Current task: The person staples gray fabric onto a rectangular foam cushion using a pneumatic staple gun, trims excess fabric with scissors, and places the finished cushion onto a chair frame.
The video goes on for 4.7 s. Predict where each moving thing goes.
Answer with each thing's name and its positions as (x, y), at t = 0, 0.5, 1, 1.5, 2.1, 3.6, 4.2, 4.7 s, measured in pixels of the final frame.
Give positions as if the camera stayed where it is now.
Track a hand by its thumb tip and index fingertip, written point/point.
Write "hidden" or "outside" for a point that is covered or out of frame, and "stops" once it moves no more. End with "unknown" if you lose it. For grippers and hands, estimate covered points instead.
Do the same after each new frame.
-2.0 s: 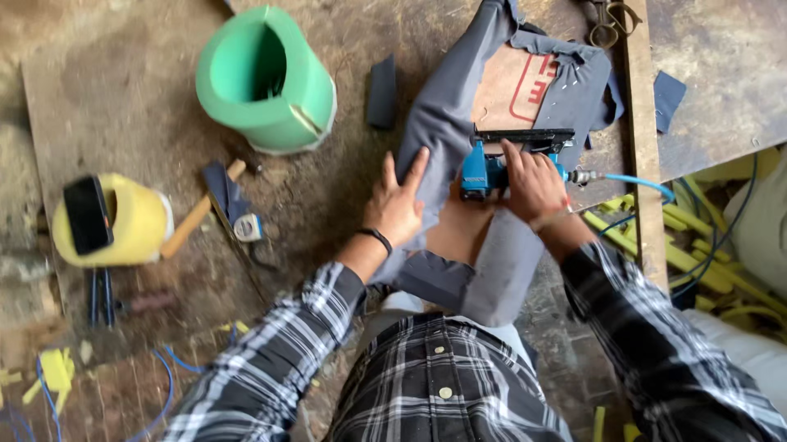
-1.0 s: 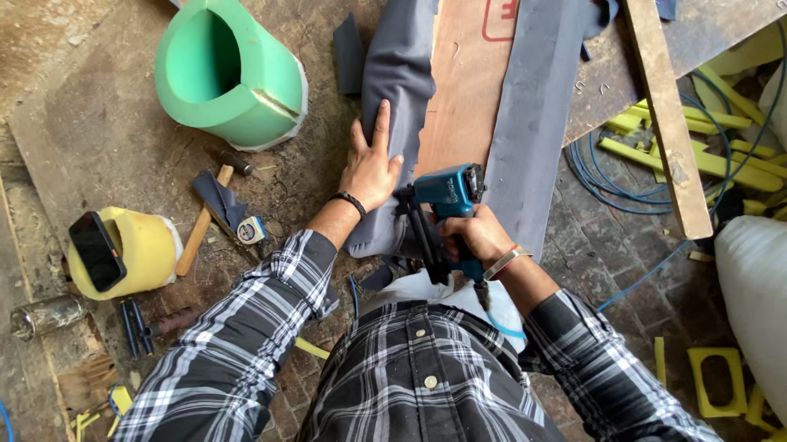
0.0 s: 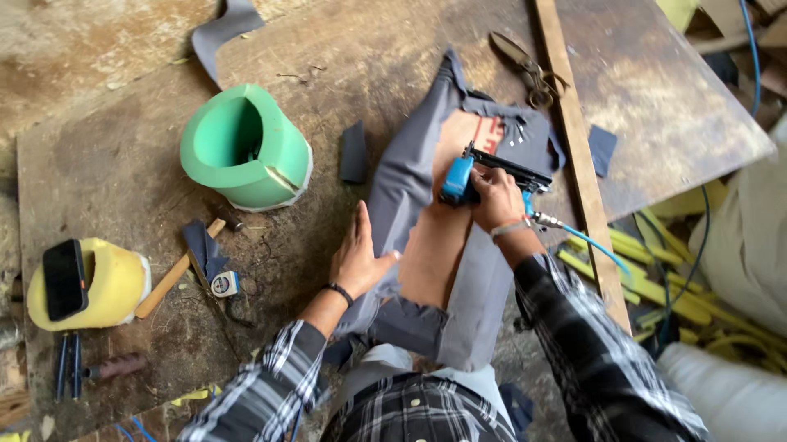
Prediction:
gray fabric-covered cushion with plywood back: (453, 221) (476, 266) (482, 306) (448, 269) (429, 257) (481, 271) (485, 286) (472, 279)
blue pneumatic staple gun: (486, 176) (505, 206) (505, 206) (505, 206) (467, 191) (502, 194) stops
left hand: (394, 254)/(357, 201) (421, 190)/(427, 172) (479, 209)/(469, 164) (428, 214)/(411, 159) (403, 206)/(388, 149) (408, 233)/(409, 210) (475, 215)/(465, 169) (436, 259)/(411, 203)
right hand: (471, 198)/(466, 168) (478, 167)/(473, 177) (487, 205)/(477, 211) (443, 221)/(450, 210) (451, 220)/(455, 226) (467, 225)/(454, 235) (461, 230)/(449, 230) (443, 226)/(430, 226)

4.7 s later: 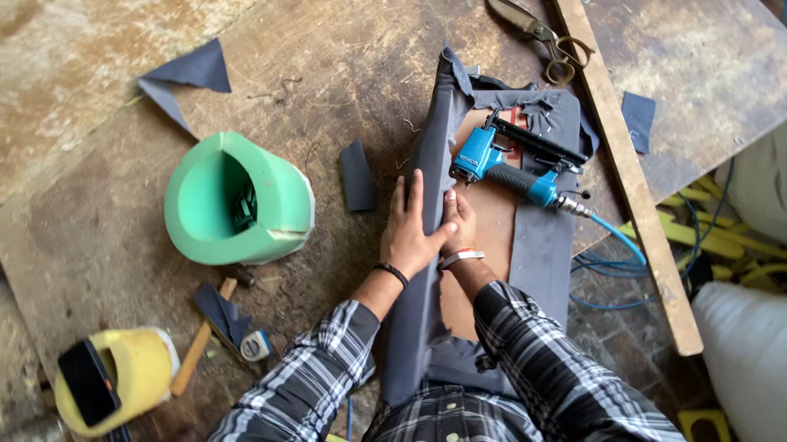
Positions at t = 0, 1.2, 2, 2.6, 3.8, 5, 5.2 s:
gray fabric-covered cushion with plywood back: (489, 239) (456, 216) (457, 213) (450, 205) (456, 190) (474, 221) (472, 218)
blue pneumatic staple gun: (510, 160) (461, 196) (466, 212) (461, 237) (469, 223) (473, 200) (477, 235)
left hand: (449, 227)/(411, 174) (402, 205)/(366, 152) (404, 203)/(368, 148) (412, 235)/(365, 160) (387, 247)/(344, 217) (409, 195)/(416, 206) (413, 190)/(419, 202)
right hand: (449, 189)/(435, 192) (451, 206)/(440, 198) (453, 220)/(437, 209) (450, 244)/(438, 239) (484, 213)/(465, 207) (494, 199)/(468, 179) (495, 231)/(463, 207)

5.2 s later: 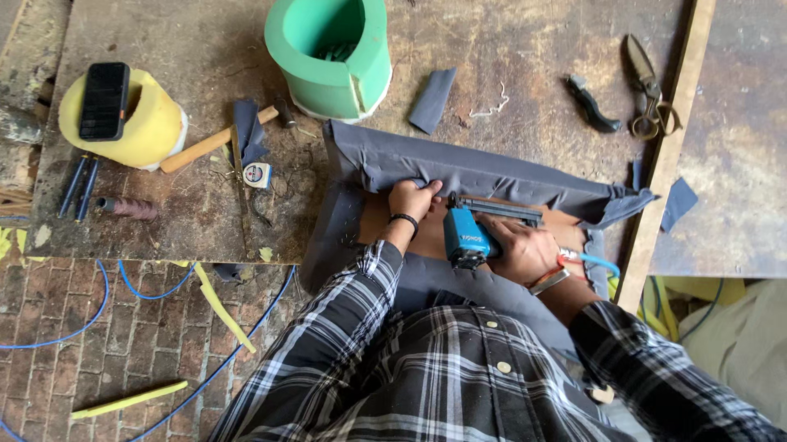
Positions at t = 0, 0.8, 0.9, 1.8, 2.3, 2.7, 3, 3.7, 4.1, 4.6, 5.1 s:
gray fabric-covered cushion with plywood back: (470, 233) (490, 229) (491, 230) (508, 233) (521, 244) (516, 244) (510, 244) (489, 250) (470, 249) (435, 250) (365, 240)
blue pneumatic staple gun: (486, 231) (467, 214) (467, 214) (417, 222) (408, 222) (443, 229) (459, 238) (485, 250) (510, 257) (614, 273) (598, 202)
left hand: (440, 180)/(437, 193) (453, 175)/(452, 183) (453, 171)/(456, 172) (405, 181)/(399, 193) (394, 194)/(392, 191) (403, 197)/(389, 202) (398, 199)/(382, 204) (382, 201)/(368, 205) (406, 220)/(392, 220) (473, 217)/(491, 167) (380, 201)/(385, 154)
right hand: (487, 250)/(477, 214) (480, 224)/(474, 192) (478, 224)/(475, 197) (445, 238)/(433, 199) (439, 235)/(431, 205) (465, 240)/(466, 217) (475, 253)/(477, 224) (480, 270)/(491, 230) (494, 271)/(504, 235) (557, 282)/(586, 249) (535, 219)/(555, 190)

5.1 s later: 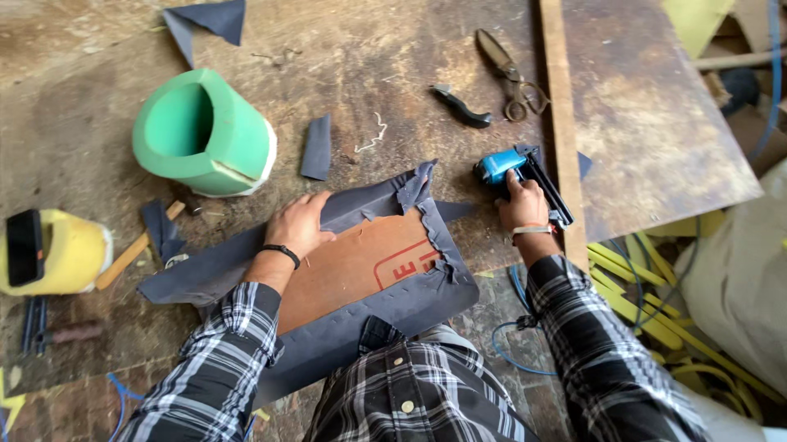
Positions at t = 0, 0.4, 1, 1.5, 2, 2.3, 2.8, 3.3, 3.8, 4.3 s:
gray fabric-covered cushion with plywood back: (334, 276) (338, 283) (336, 285) (337, 286) (334, 296) (338, 298) (343, 322) (344, 314) (341, 288) (339, 280)
blue pneumatic staple gun: (523, 178) (505, 190) (505, 190) (505, 190) (505, 190) (505, 190) (505, 190) (505, 190) (534, 189) (465, 261)
left hand: (335, 236)/(327, 191) (395, 223)/(388, 195) (411, 240)/(407, 187) (405, 212)/(394, 209) (406, 214)/(401, 211) (391, 198)/(393, 195) (455, 229)/(468, 229) (446, 235)/(462, 210) (443, 213)/(452, 186) (432, 204)/(423, 181)
right hand: (498, 204)/(508, 171) (417, 203)/(414, 175) (442, 211)/(435, 201) (427, 187)/(419, 189) (432, 215)/(416, 211) (435, 226)/(425, 223) (455, 258)/(454, 252) (453, 245)/(457, 243) (508, 228)/(541, 187) (474, 283)/(465, 240)

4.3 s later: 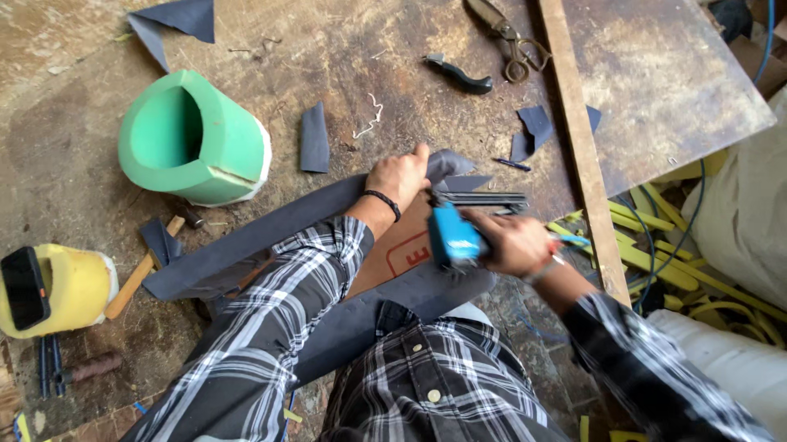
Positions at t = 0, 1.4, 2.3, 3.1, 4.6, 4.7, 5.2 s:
gray fabric-covered cushion with plywood back: (344, 270) (343, 272) (343, 264) (237, 39) (235, 70) (205, 87) (167, 99)
blue pneumatic staple gun: (473, 228) (432, 229) (491, 182) (441, 156) stops
large brass-handled scissors: (507, 33) (507, 33) (507, 33) (507, 33) (493, 18) (476, 23) (457, 49)
left hand: (427, 180)/(415, 158) (406, 172)/(411, 151) (432, 185)/(411, 176) outside (27, 54)/outside outside outside
right hand: (480, 253)/(466, 211) (438, 256)/(429, 209) (476, 206)/(480, 169) (474, 48)/(463, 39) (491, 28)/(502, 15) (477, 46)/(486, 36) (428, 76)/(437, 64)

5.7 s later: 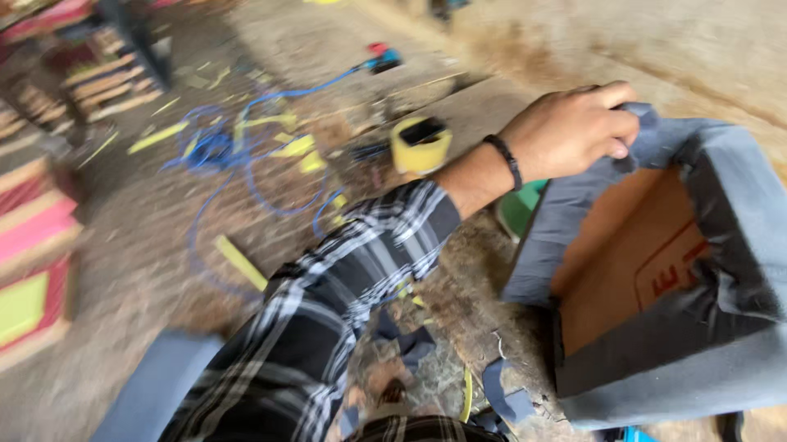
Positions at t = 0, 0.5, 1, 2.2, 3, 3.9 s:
gray fabric-covered cushion with plywood back: (652, 264) (713, 321) (704, 313) (750, 323) (753, 314) (743, 328)
large brass-handled scissors: (702, 394) (605, 300) (620, 272) (686, 299) (662, 279) (567, 259)
left hand: (624, 153)/(617, 141) (666, 188)/(660, 179) (661, 175)/(655, 168) (711, 183)/(712, 178) (707, 194)/(711, 192) (615, 151)/(606, 155)
right hand: (584, 392)/(605, 401) (558, 313)/(583, 344) (590, 291)/(608, 324) (648, 321)/(681, 361) (628, 300)/(662, 343) (571, 329)/(526, 317)

